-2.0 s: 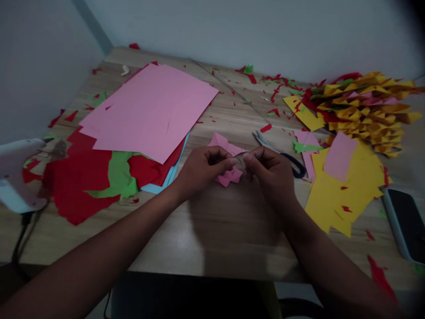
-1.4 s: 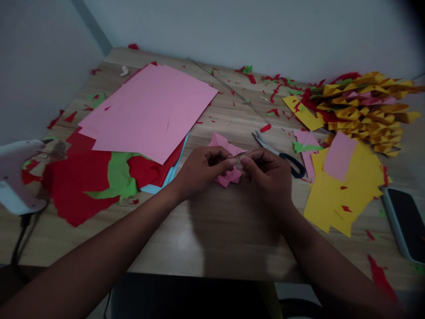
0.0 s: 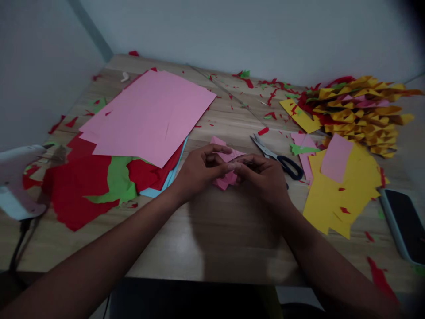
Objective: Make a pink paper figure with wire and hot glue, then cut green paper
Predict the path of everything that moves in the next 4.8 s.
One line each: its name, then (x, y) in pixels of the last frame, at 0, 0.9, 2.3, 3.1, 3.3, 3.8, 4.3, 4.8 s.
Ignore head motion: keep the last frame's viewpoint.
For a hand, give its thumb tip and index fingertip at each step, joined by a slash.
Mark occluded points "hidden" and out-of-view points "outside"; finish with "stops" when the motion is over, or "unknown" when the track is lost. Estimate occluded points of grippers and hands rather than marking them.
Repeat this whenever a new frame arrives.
thin bent wire: (234, 167) (231, 160) (231, 162) (232, 157) (230, 149) (239, 162) (228, 166) (218, 154)
left hand: (236, 169)/(234, 156) (235, 163)/(230, 169) (234, 162)/(227, 165) (233, 154)/(225, 160) (231, 153)/(224, 157) (246, 169)/(232, 161) (234, 166)/(222, 158) (214, 156)/(215, 153)
right hand: (231, 167)/(235, 167) (235, 168)/(238, 169) (235, 167)/(234, 169) (235, 163)/(235, 166) (230, 169)/(230, 168) (242, 163)/(240, 171) (234, 170)/(230, 169) (226, 154)/(222, 152)

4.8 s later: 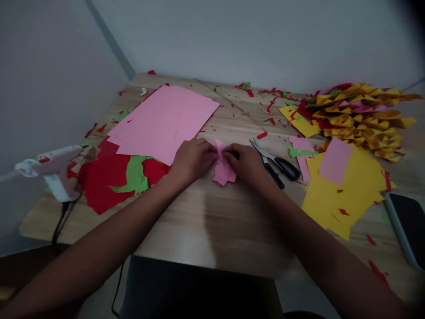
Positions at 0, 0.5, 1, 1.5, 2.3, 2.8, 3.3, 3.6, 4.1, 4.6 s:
white hot glue gun: (54, 166) (54, 166) (54, 166) (54, 166) (64, 174) (99, 162) (264, 169) (244, 147) (241, 149) (240, 156)
left hand: (216, 157)/(216, 154) (216, 160)/(215, 157) (214, 158)/(215, 154) (212, 159)/(215, 156) (62, 190)/(38, 186) (81, 209)/(38, 200) (209, 157)/(207, 152) (211, 160)/(210, 154) (209, 158)/(212, 155) (209, 161)/(213, 159)
right hand: (227, 155)/(223, 154) (225, 158)/(223, 158) (224, 157)/(221, 158) (224, 158)/(219, 158) (184, 183)/(182, 183) (30, 207)/(57, 183) (244, 169)/(239, 175) (229, 151)/(229, 153) (227, 154)/(227, 154) (226, 159)/(227, 165)

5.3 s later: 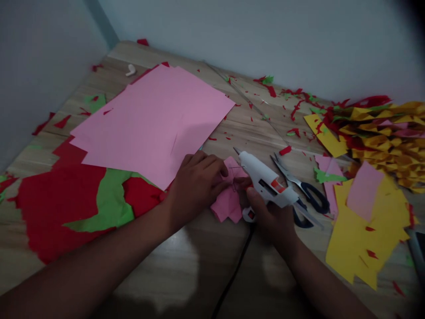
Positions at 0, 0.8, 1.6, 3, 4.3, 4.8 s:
white hot glue gun: (265, 183) (261, 182) (280, 178) (272, 200) stops
left hand: (229, 181)/(224, 174) (220, 180)/(227, 176) stops
right hand: (246, 190)/(243, 184) (245, 188)/(241, 183) (259, 186)/(252, 184) (252, 208)/(254, 222) (253, 210)/(260, 232) (255, 212)/(262, 236)

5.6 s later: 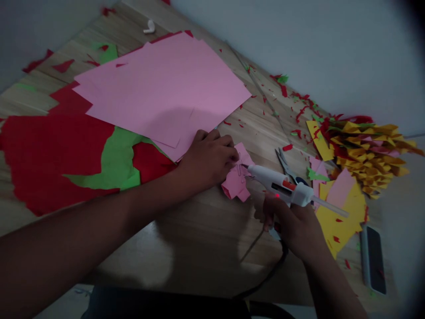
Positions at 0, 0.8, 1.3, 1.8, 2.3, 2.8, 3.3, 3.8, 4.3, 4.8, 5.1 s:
white hot glue gun: (281, 186) (278, 187) (278, 187) (277, 186) (277, 186) (275, 184) (275, 182) (275, 180) (275, 180) (279, 182) (279, 180)
left hand: (233, 161)/(235, 162) (233, 161)/(235, 162) (233, 161)/(235, 162) (233, 161)/(235, 162) (232, 162)/(235, 162) (233, 163)/(238, 154) (233, 162)/(235, 159) stops
right hand: (265, 194)/(267, 218) (263, 194)/(266, 219) (263, 196)/(266, 221) (262, 196)/(265, 222) (261, 196)/(264, 219) (262, 193)/(264, 218) (260, 194)/(262, 216) (261, 192)/(263, 214) (262, 190)/(265, 211) (263, 191)/(265, 207) (263, 189)/(262, 203)

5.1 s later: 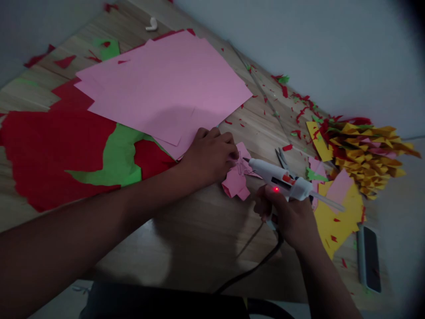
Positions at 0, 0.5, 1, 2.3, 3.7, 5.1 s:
right hand: (263, 188)/(262, 202) (265, 190)/(266, 211) (264, 191)/(266, 213) (259, 191)/(261, 208) (260, 198)/(263, 216) (267, 193)/(268, 220)

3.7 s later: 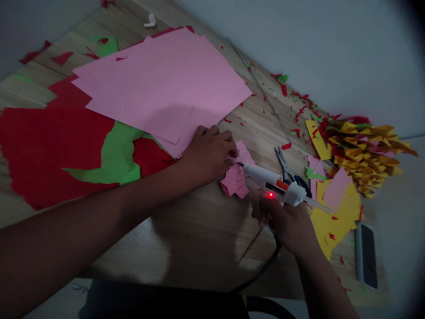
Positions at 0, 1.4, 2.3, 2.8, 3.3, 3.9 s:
white hot glue gun: (274, 184) (279, 184) (276, 181) (277, 180) (300, 197) (311, 205)
left hand: (233, 159)/(234, 157) (232, 159)/(234, 157) (233, 160)/(234, 157) (232, 160)/(234, 157) (231, 159)/(234, 156) (258, 151)/(248, 148)
right hand: (258, 196)/(262, 214) (265, 191)/(266, 218) (263, 190)/(265, 217) (262, 188)/(260, 202) (281, 199)/(269, 200) (290, 203)/(273, 201)

